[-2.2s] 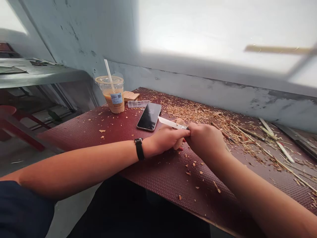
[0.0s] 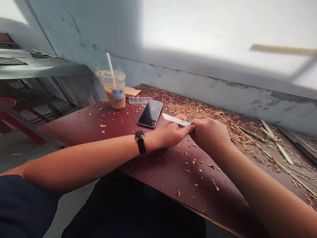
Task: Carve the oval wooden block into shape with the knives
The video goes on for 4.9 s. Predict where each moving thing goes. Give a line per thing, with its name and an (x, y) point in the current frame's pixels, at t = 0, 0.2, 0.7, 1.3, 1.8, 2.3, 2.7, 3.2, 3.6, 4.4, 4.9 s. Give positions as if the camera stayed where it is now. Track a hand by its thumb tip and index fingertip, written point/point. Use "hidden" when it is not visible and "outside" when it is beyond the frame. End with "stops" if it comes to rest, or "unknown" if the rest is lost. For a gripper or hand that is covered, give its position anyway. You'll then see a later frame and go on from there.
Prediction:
yellow utility knife: (194, 126) (194, 125) (194, 129) (194, 125) (196, 126) (196, 128) (196, 130) (195, 132) (195, 131) (199, 129) (202, 135)
left hand: (196, 127)/(188, 132) (195, 125)/(186, 129) (198, 132)/(191, 129) (196, 126)/(185, 129) (196, 125)/(186, 122) (191, 130)/(191, 117) (196, 140)/(189, 115) (197, 137)/(184, 125) (197, 136)/(183, 125) (194, 134)/(188, 112) (192, 143)/(187, 110)
right hand: (194, 127)/(195, 131) (195, 126)/(197, 131) (191, 132)/(192, 134) (197, 127)/(197, 131) (198, 127)/(198, 132) (184, 131)/(188, 136) (186, 135)/(190, 136) (189, 135)/(195, 139) (192, 135)/(198, 139) (186, 132)/(200, 137) (192, 137)/(190, 136)

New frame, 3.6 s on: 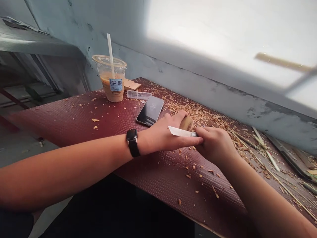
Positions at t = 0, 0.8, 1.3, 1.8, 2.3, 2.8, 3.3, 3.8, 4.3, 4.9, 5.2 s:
oval wooden block: (185, 126) (187, 123) (189, 131) (184, 137) (186, 137) (187, 139) (190, 143) (201, 148) (202, 149) (181, 138) (167, 143)
yellow utility knife: (199, 136) (203, 134) (209, 141) (212, 144) (212, 144) (214, 143) (218, 140) (224, 134) (224, 135) (216, 137) (217, 154)
left hand: (203, 142)/(187, 128) (202, 139)/(193, 115) (201, 151)/(195, 112) (196, 125)/(193, 114) (198, 128)/(193, 116) (199, 129)/(194, 119) (197, 142)/(190, 125) (210, 146)/(206, 137) (211, 148)/(205, 140) (192, 139)/(186, 129) (173, 143)/(173, 130)
right hand: (195, 139)/(201, 143) (189, 136)/(203, 142) (199, 142)/(195, 141) (205, 146)/(199, 146) (210, 138)/(212, 154) (212, 137)/(215, 155) (212, 135)/(207, 142) (216, 130)/(208, 138) (217, 133)/(209, 141) (208, 127)/(206, 132) (205, 149)/(211, 149)

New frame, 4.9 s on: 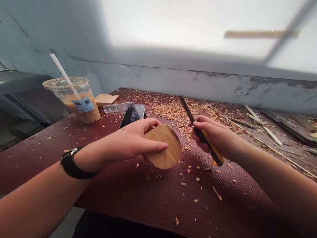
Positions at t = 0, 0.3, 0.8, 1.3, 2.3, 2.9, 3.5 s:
oval wooden block: (162, 146) (153, 153) (162, 153) (165, 165) (163, 182) stops
yellow utility knife: (202, 133) (211, 148) stops
blue and silver drawing compass: (196, 124) (196, 124) (203, 128) (199, 118) (155, 162) (152, 165) (154, 164)
left hand: (172, 145)/(168, 133) (157, 153)/(159, 135) (166, 146)/(167, 136) (167, 148)/(166, 150) (153, 167)/(155, 167) stops
right hand: (191, 124)/(192, 130) (198, 146)/(205, 144) (203, 134)/(211, 137) (209, 118)/(210, 118) (175, 153)/(173, 151) stops

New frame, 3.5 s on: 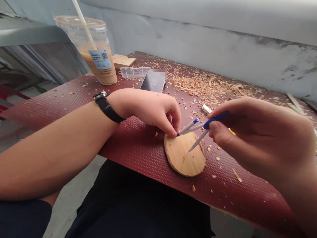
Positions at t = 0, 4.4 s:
blue and silver drawing compass: (203, 127) (181, 138)
left hand: (175, 137)/(174, 137) (166, 137)/(184, 129)
right hand: (211, 125)/(210, 123) (186, 132)/(186, 137)

